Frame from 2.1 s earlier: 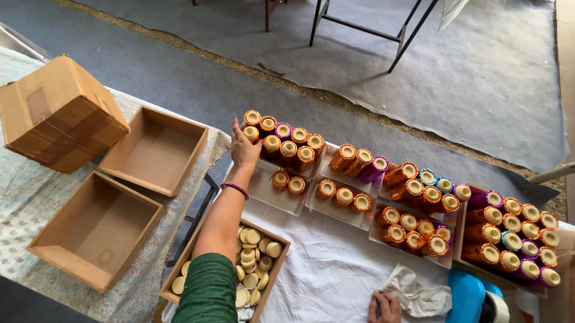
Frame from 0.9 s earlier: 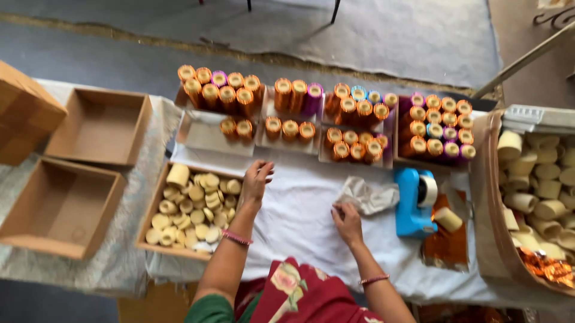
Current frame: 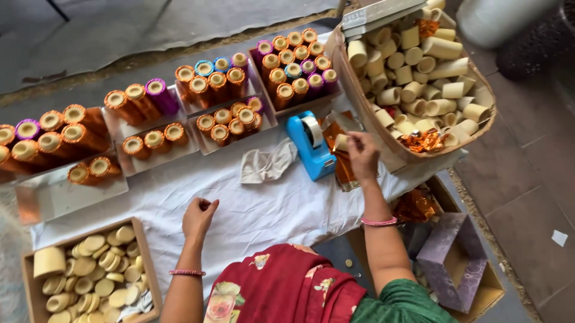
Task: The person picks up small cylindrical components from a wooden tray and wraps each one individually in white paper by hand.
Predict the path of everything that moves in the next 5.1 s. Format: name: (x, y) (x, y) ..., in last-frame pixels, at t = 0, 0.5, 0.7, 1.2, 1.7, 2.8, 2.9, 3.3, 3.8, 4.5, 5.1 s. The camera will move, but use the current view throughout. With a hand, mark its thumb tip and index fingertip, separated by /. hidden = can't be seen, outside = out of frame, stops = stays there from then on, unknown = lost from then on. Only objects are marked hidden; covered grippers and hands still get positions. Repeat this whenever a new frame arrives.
white cloth: (268, 163) (268, 163) (268, 163) (268, 163) (268, 163) (231, 193) (239, 183) (223, 200) (239, 188) (236, 186) (243, 194)
short cream cylinder: (384, 118) (384, 118) (384, 118) (383, 114) (248, 180) (225, 194) (224, 195) (220, 200) (213, 210) stops
left hand: (217, 202)/(208, 207) (218, 202)/(183, 187) (216, 204)/(179, 188) (216, 204)/(181, 189) (237, 178)/(223, 171) (228, 180)/(221, 173) (234, 178)/(219, 165) (231, 178)/(228, 170) (231, 186)/(210, 166) (230, 182)/(209, 164) (231, 186)/(205, 166)
right hand: (350, 138)/(350, 134) (383, 111)/(383, 109) (351, 125)/(351, 120) (374, 118)/(390, 110) (259, 171)/(255, 160) (239, 204)/(230, 190) (239, 185)/(237, 175) (234, 207)/(228, 202) (236, 190)/(237, 180) (237, 191)/(240, 184) (243, 195)/(241, 185)

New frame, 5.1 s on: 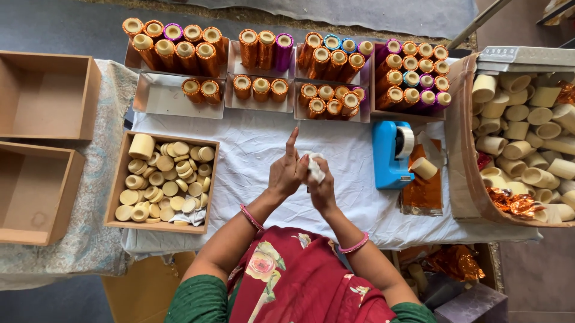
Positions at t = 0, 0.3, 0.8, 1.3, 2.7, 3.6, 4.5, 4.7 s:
white cloth: (314, 169) (302, 163) (302, 165) (303, 167) (304, 188) (291, 154) (296, 147) (316, 152)
left hand: (306, 157)/(292, 128) (291, 152)/(277, 134) (306, 158)/(297, 132) (294, 155)/(282, 132) (297, 156)/(282, 130) (288, 155)/(278, 135) (275, 147)/(263, 136) (287, 152)/(273, 130)
right hand: (309, 170)/(310, 160) (304, 171)/(301, 154) (309, 154)/(302, 165) (298, 171)/(300, 157) (305, 166)/(301, 155) (298, 160)/(297, 145) (281, 174)/(285, 170) (290, 166)/(292, 160)

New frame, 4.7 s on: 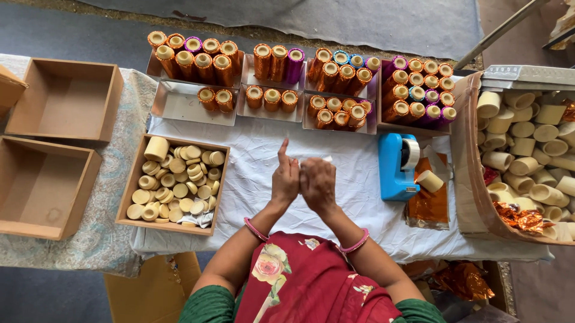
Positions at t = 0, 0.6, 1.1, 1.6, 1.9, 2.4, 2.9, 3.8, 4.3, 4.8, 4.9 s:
white cloth: (323, 161) (311, 170) (309, 175) (306, 176) (310, 185) (302, 175) (306, 179) (311, 177) (314, 185) (309, 175) (309, 177)
left hand: (295, 161)/(283, 139) (295, 168)/(294, 160) (300, 160)/(299, 151) (300, 160)/(299, 151) (299, 159)/(286, 137) (296, 159)/(301, 154) (299, 159)/(285, 140) (297, 160)/(287, 145) (292, 156)/(285, 136) (297, 162)/(300, 157) (294, 157)/(295, 147)
right hand: (298, 174)/(300, 168) (294, 187)/(298, 174) (304, 173)/(309, 164) (299, 177)/(309, 165) (308, 166)/(307, 165) (294, 180)/(303, 165) (307, 168)/(307, 162) (323, 162)/(315, 159) (312, 170)/(306, 160) (307, 180)/(300, 174) (308, 176)/(302, 168)

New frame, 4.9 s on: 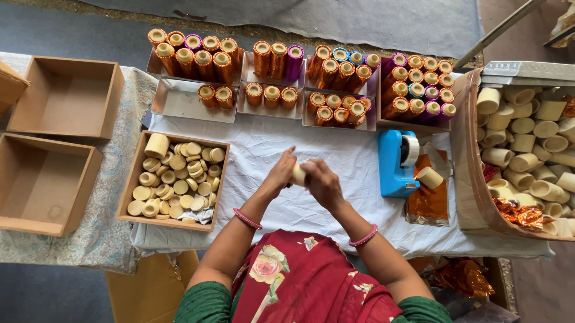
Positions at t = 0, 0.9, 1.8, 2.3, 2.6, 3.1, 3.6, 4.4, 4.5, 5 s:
white cloth: (308, 176) (313, 192) (308, 167) (305, 165) (305, 184) (310, 170) (308, 173) (313, 175) (312, 173) (308, 168)
left hand: (293, 157)/(295, 147) (295, 158)/(283, 136) (294, 156)/(283, 141) (294, 156)/(291, 146) (303, 160)/(291, 138) (294, 158)/(291, 148) (300, 157)/(288, 137) (304, 160)/(291, 135) (301, 156)/(288, 133) (296, 151)/(285, 134)
right hand: (308, 176)/(301, 167) (306, 175)/(298, 179) (303, 174)/(307, 158) (298, 172)/(306, 164) (307, 170)/(309, 161) (296, 183)/(301, 173) (308, 166)/(315, 156) (313, 164)/(311, 160) (312, 163)/(307, 163) (298, 180)/(305, 165)

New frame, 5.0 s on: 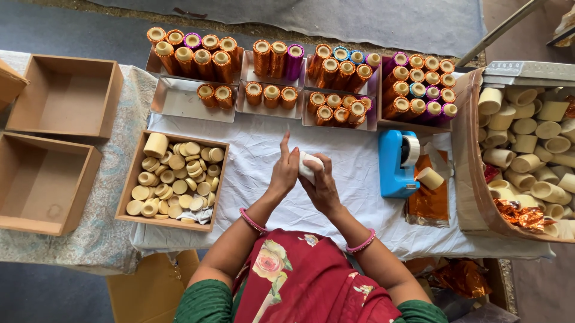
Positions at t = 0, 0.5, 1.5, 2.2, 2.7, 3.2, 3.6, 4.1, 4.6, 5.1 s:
left hand: (296, 150)/(285, 132) (285, 145)/(272, 129) (303, 158)/(288, 133) (304, 159)/(290, 134) (303, 157)/(290, 133) (294, 151)/(281, 132) (299, 153)/(290, 131) (303, 156)/(289, 130) (293, 150)/(284, 135) (302, 157)/(292, 133)
right hand: (298, 178)/(305, 163) (303, 173)/(299, 162) (308, 156)/(307, 154) (309, 168)/(308, 162) (305, 174)/(308, 167) (298, 174)/(301, 161) (304, 173)/(305, 160) (317, 158)/(305, 159) (302, 171)/(303, 165) (312, 156)/(305, 159)

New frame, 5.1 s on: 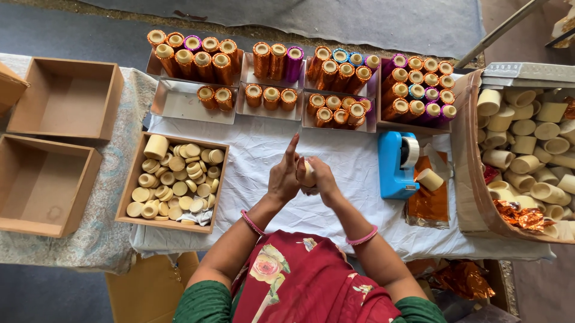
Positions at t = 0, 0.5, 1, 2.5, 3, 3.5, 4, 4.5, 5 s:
white cloth: (314, 170) (318, 175) (313, 171) hidden (306, 170) (303, 171) (302, 183) (303, 175) (303, 195)
short cream cylinder: (307, 170) (304, 172) (299, 178) (300, 171) (298, 168) (296, 166) (298, 165) (301, 167) (304, 171)
left hand: (302, 159)/(292, 135) (299, 157)/(281, 132) (295, 157)/(294, 147) (304, 168)/(295, 142) (301, 164)/(290, 140) (303, 174)/(289, 137) (299, 164)/(299, 145) (298, 169)/(294, 134) (300, 171)/(310, 145)
right hand: (312, 158)/(305, 161) (309, 169)/(305, 159) (308, 177)/(303, 168) (307, 159)/(303, 159) (305, 168)/(306, 160) (297, 174)/(301, 162) (302, 169)/(302, 169) (306, 170)/(303, 157) (308, 173)/(306, 163)

